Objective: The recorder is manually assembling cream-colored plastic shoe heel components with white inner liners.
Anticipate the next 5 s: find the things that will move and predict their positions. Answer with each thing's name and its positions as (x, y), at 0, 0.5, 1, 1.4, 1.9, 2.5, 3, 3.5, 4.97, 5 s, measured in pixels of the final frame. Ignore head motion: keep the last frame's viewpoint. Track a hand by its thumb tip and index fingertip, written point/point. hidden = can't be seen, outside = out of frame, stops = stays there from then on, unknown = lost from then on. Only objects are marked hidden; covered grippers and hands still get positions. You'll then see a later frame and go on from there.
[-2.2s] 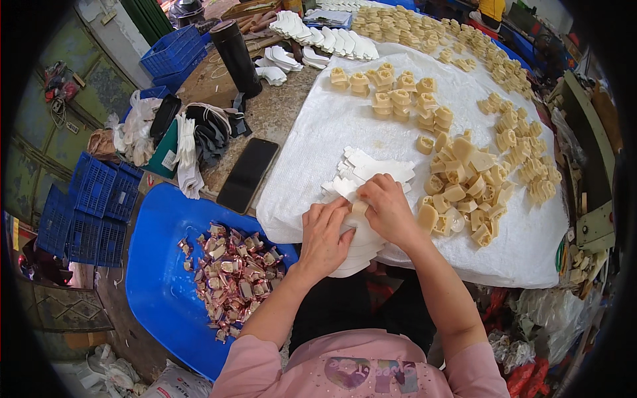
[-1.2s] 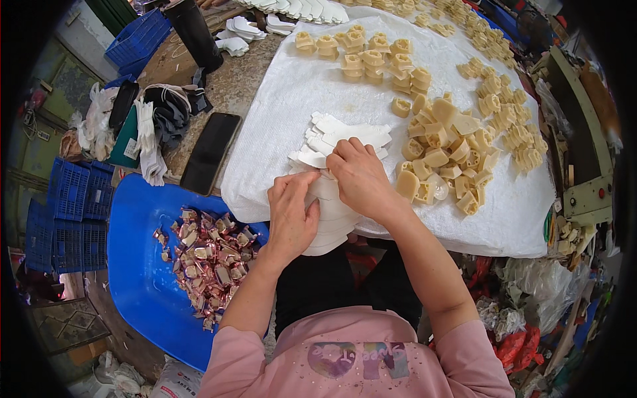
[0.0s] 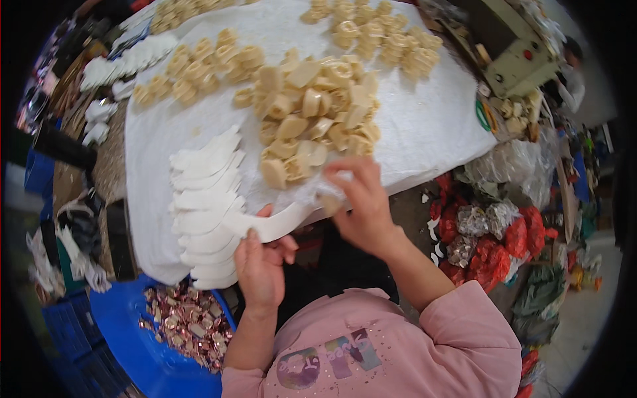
white curved liner with metallic pink face: (269, 225) (265, 221) (267, 225) (256, 239) (252, 244) (259, 244) (276, 236) (288, 246) (294, 232) (293, 232)
cream plastic heel block: hidden (360, 150) (347, 187) (290, 243) (288, 248) (280, 241) (283, 231) (296, 245) (301, 237) (299, 238)
left hand: (247, 229)/(265, 208) (249, 227)/(259, 203) (246, 230)/(258, 208) (251, 244)/(271, 218) (255, 250)/(276, 224) (251, 250)/(260, 232) (274, 247)/(278, 231) (292, 246)/(284, 241) (302, 253)/(302, 252) (300, 252)/(300, 251)
right hand: (332, 202)/(325, 180) (350, 176)/(347, 153) (361, 196)/(351, 177) (299, 241)/(299, 226) (293, 241)/(289, 234) (301, 245)/(291, 242) (303, 238)/(299, 238) (305, 255)/(296, 248) (319, 231)/(303, 230) (317, 232)/(302, 230)

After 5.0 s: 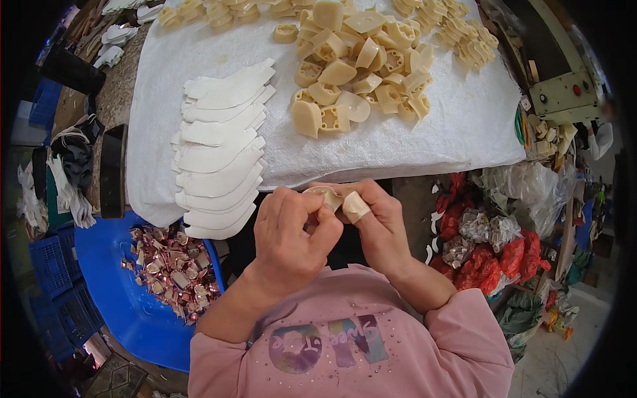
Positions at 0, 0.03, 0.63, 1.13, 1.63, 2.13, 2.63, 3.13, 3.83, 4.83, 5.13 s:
white curved liner with metallic pink face: (320, 189) (319, 189) (334, 211) (323, 193) (328, 207) (314, 200) (319, 200) (304, 192) (302, 194) (333, 197) (323, 196)
cream plastic heel block: (326, 197) (325, 197) (328, 215) (318, 192) (328, 200) (330, 193) (325, 217) (315, 207) (311, 195) (335, 208) (328, 203)
left hand: (322, 216)/(325, 214) (320, 214)/(323, 213) (320, 222)/(315, 230) (315, 201)/(309, 188) (323, 203)/(314, 196) (312, 213)/(309, 170) (299, 211)/(318, 165) (296, 199)/(299, 163) (280, 210)/(290, 150) (337, 218)/(329, 188) (339, 212)/(322, 190)
right hand: (350, 195)/(330, 189) (347, 196)/(329, 189) (329, 216)/(315, 184) (326, 197)/(320, 181) (324, 204)/(335, 196) (330, 208)/(333, 160) (323, 185)/(310, 184) (324, 209)/(299, 186) (332, 185)/(326, 159) (347, 181)/(337, 185) (343, 179)/(326, 180)

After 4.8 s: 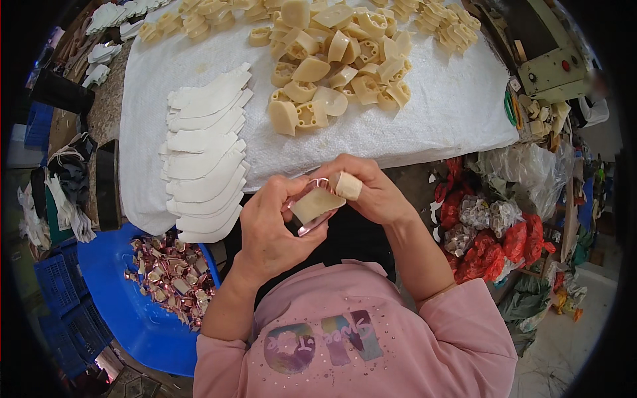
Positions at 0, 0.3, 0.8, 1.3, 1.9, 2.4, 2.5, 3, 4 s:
white curved liner with metallic pink face: (314, 193) (304, 193) (298, 187) (212, 209) hidden hidden hidden hidden hidden
cream plastic heel block: (317, 204) (310, 200) (303, 195) (210, 217) hidden hidden hidden hidden hidden
white curved liner with metallic pink face: (210, 99) (210, 99) (210, 99) (210, 99) (206, 102) (214, 99) (215, 99) (215, 100) (211, 156)
left hand: (321, 213)/(308, 184) (324, 208)/(302, 187) (314, 195)/(291, 182) (225, 220)/(194, 207) (161, 228)/(142, 213) (235, 151)/(225, 125) (236, 151)/(225, 125) (237, 152)/(226, 126) (208, 158)/(239, 137)
right hand: (326, 176)/(317, 181) (323, 175)/(307, 177) (319, 176)/(300, 171) (277, 182)/(256, 161) (252, 89)/(242, 89) (255, 76)/(248, 80) (254, 74)/(245, 79) (254, 76)/(248, 81) (270, 165)/(251, 153)

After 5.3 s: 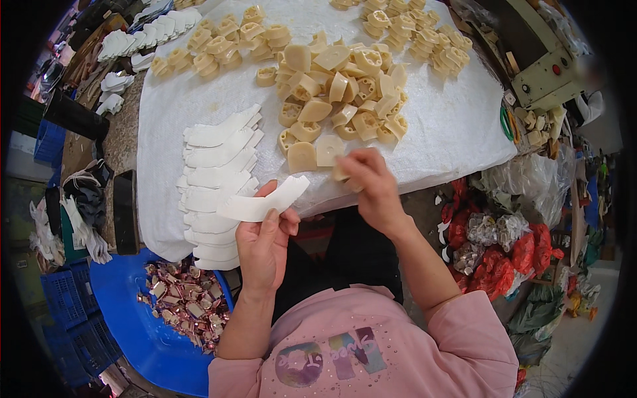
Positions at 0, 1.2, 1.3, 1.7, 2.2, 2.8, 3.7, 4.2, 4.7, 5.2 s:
white curved liner with metallic pink face: (265, 204) (280, 231) (283, 227) (288, 224) (296, 222) (308, 241) (326, 220) (315, 225) (319, 238) (316, 230)
cream plastic heel block: (341, 171) (308, 228) (308, 226) (302, 220) (307, 220) (314, 241) (319, 235) (305, 228) (310, 235) (305, 219)
left hand: (264, 205)/(275, 183) (284, 233)/(297, 209) (285, 232)/(299, 208) (280, 230)/(283, 217) (291, 231)/(292, 212) (315, 237)/(305, 239) (307, 248)/(309, 247) (302, 239)/(298, 240) (309, 239)/(305, 238) (306, 225)/(302, 218)
right hand: (348, 187)/(332, 167) (314, 228)/(312, 217) (313, 228)/(312, 218) (324, 230)/(314, 227) (317, 227)/(310, 222) (320, 242)/(308, 234) (349, 222)/(331, 216) (330, 221)/(317, 210) (310, 218)/(300, 197) (316, 221)/(316, 211)

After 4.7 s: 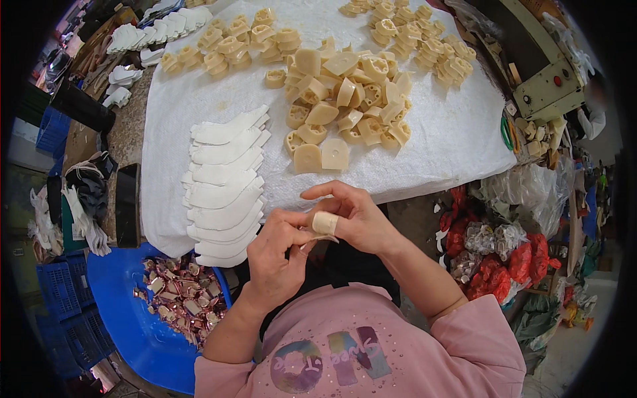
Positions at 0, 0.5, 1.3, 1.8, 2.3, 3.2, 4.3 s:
white curved liner with metallic pink face: (320, 239) (318, 231) (309, 226) (301, 224) (315, 251) (290, 225) (306, 246)
cream plastic heel block: (312, 236) (308, 220) (323, 214) (309, 238) (320, 253) (301, 226) (307, 233)
left hand: (311, 240)/(307, 239) (309, 226)/(305, 219) (316, 257)/(301, 216) (294, 235)/(300, 196) (304, 241)/(307, 201) (253, 232)/(285, 182) (317, 239)/(309, 206)
right hand: (313, 219)/(303, 199) (318, 222)/(319, 212) (324, 229)/(317, 193) (318, 244)/(310, 207) (309, 235)/(297, 232) (331, 209)/(310, 187) (311, 218)/(317, 214)

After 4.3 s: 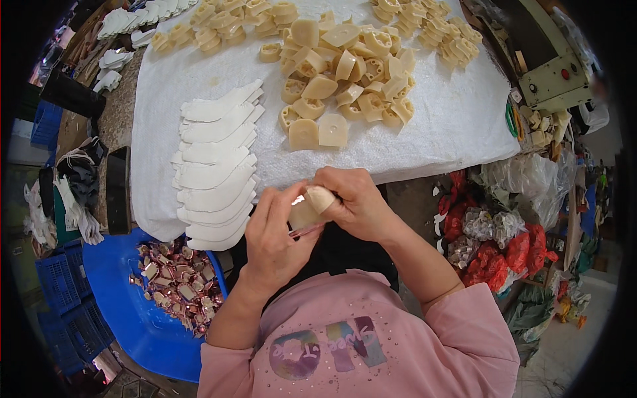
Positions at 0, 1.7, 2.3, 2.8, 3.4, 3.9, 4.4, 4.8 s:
white curved liner with metallic pink face: (303, 227) (158, 260) hidden hidden hidden hidden hidden hidden
cream plastic heel block: (304, 213) (160, 266) hidden hidden hidden hidden hidden hidden
white curved liner strip: hidden hidden (218, 105) (226, 109) (231, 107) (196, 38) (211, 142) (216, 156)
left hand: (314, 220)/(306, 184) (171, 261)/(149, 256) (183, 210)/(167, 191) (257, 163)/(253, 136) (262, 165)/(256, 137) (262, 166)/(258, 137) (236, 157)/(239, 143) (256, 182)/(255, 173)
right hand: (308, 197)/(314, 193) (269, 168)/(248, 143) (261, 106)/(247, 96) (267, 97)/(254, 93) (268, 86)/(254, 78) (220, 35)/(219, 22) (243, 132)/(234, 127) (260, 169)/(253, 161)

